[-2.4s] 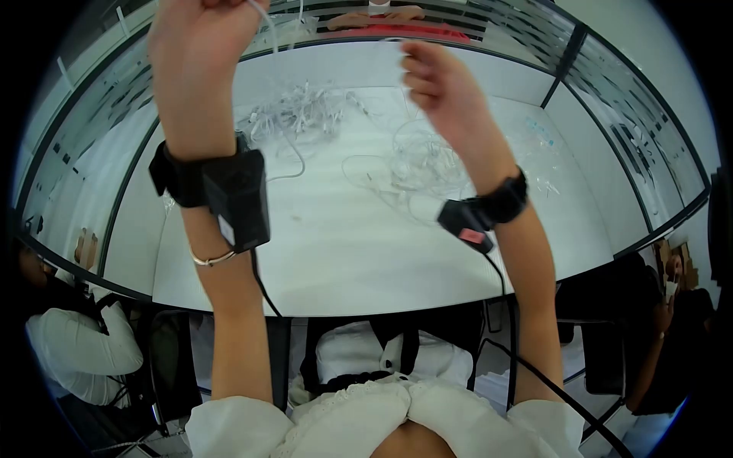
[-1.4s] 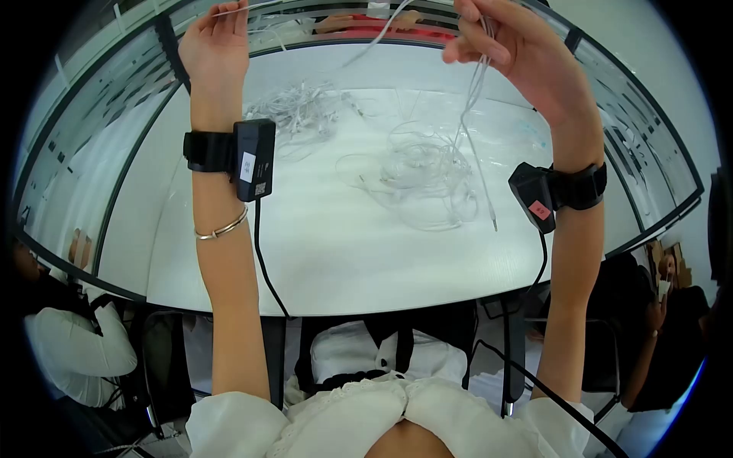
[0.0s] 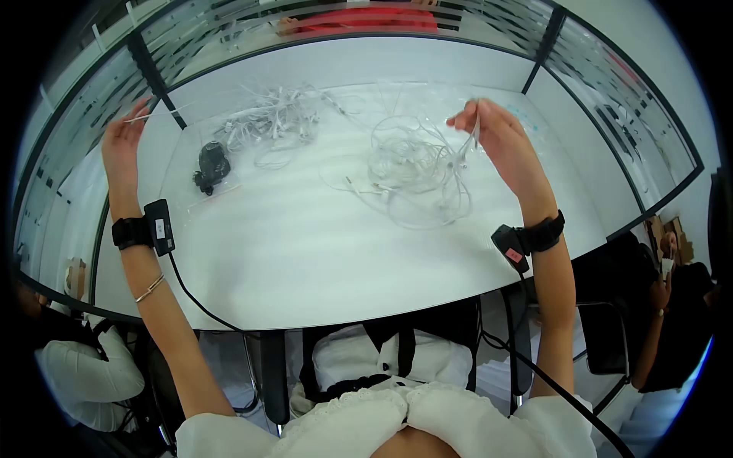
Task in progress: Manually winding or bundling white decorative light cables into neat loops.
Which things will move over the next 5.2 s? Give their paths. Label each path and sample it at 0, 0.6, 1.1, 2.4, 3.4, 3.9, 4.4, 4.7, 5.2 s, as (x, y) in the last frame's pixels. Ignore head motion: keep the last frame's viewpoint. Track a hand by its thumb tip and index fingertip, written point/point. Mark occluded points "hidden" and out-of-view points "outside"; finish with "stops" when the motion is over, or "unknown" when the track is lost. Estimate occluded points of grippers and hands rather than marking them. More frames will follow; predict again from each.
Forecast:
white cable: (473, 133) (353, 144) (364, 137) (347, 175) (357, 89) (397, 133) (376, 204) (349, 184) (327, 167)
left hand: (120, 120)/(133, 113) (245, 101)/(246, 92) (352, 143)/(335, 165) (336, 162)/(322, 183) (304, 117)/(276, 144) (277, 176)/(253, 206) (353, 216)/(349, 241) (330, 172)/(367, 180) (342, 163)/(366, 157)
right hand: (487, 103)/(464, 122) (398, 108)/(391, 132) (387, 134)/(381, 141) (387, 179)/(379, 172) (607, 50)/(608, 71) (584, 94)/(580, 93) (431, 65)/(403, 59) (367, 189)/(357, 190) (355, 186)/(334, 140)

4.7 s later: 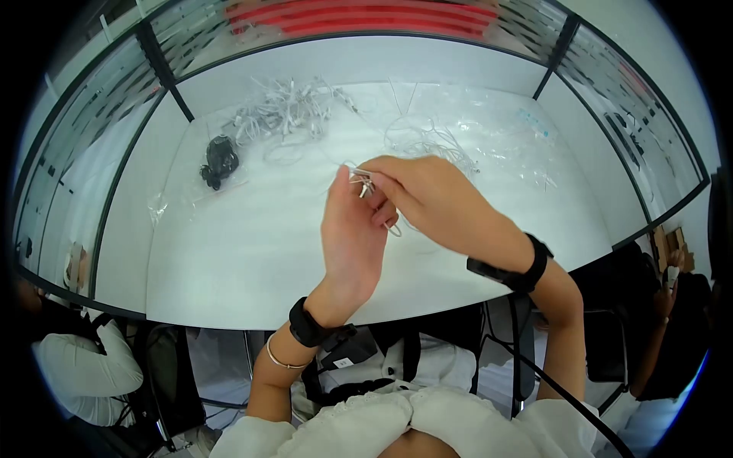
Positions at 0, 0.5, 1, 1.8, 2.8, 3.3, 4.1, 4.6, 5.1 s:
white cable: (363, 181) (340, 162) (345, 160) (359, 145) (401, 164) (410, 129) (388, 138) (393, 91) (363, 101)
left hand: (344, 167)/(382, 177) (355, 159)/(380, 154) (313, 153)/(330, 157) (348, 124)/(354, 155) (319, 170)/(291, 206) (385, 109)/(329, 133) (318, 162)/(288, 189) (365, 146)/(353, 169) (333, 135)/(327, 166)
right hand: (382, 187)/(371, 187) (369, 183)/(349, 134) (357, 166)/(345, 163) (401, 135)/(376, 145) (491, 127)/(469, 111) (437, 122)/(413, 96) (471, 102)/(483, 132) (454, 76)/(462, 113) (417, 114)/(424, 151)

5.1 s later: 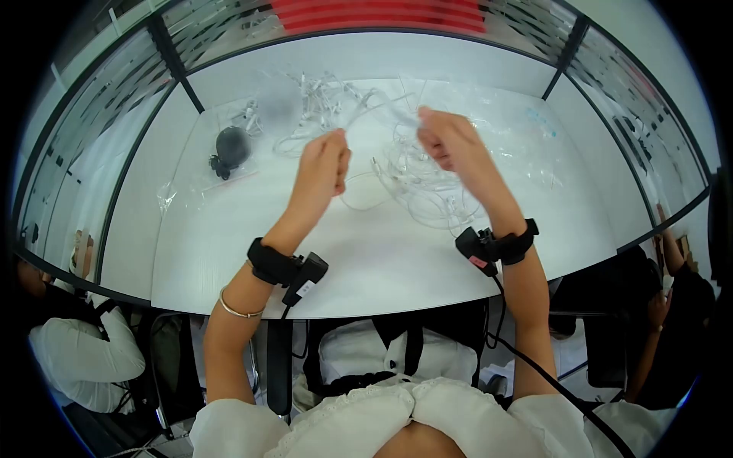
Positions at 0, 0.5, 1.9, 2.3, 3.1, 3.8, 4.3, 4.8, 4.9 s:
white cable: (373, 97) (379, 118) (366, 88) (361, 122) (350, 142) (359, 142) (361, 143) (361, 153) (371, 160)
left hand: (342, 130)/(336, 160) (348, 113)/(328, 151) (334, 121)/(329, 155) (361, 138)/(361, 177) (345, 134)/(335, 170) (361, 139)/(347, 175) (364, 142)/(364, 180) (356, 144)/(359, 187) (371, 160)/(365, 198)
right hand: (426, 112)/(431, 148) (443, 94)/(436, 66) (426, 96)/(433, 129) (373, 146)/(383, 154) (396, 127)/(383, 142) unknown

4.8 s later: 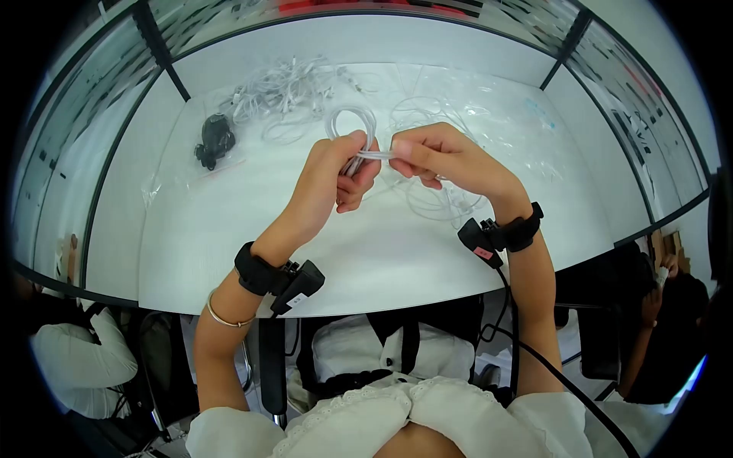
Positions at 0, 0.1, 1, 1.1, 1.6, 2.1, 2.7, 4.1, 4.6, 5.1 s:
white cable: (362, 140) (373, 148) (356, 127) (351, 127) (355, 129) (366, 141) (361, 130) (359, 131) (359, 129) (361, 135)
left hand: (358, 129)/(359, 178) (374, 148)/(366, 189) (363, 130)/(366, 158) (357, 128)/(363, 155) (362, 141)/(368, 163) (373, 159)/(364, 176) (362, 144)/(359, 154) (350, 131)/(349, 126) (352, 125)/(354, 139) (354, 128)/(353, 142)
right hand: (397, 150)/(407, 177) (395, 137)/(403, 164) (405, 114)/(397, 89) (404, 124)/(390, 105) (369, 147)/(366, 135) (374, 154)/(374, 143) (373, 140)/(380, 135) (365, 153)/(379, 145) (370, 147)/(382, 138) (371, 152)/(384, 146)

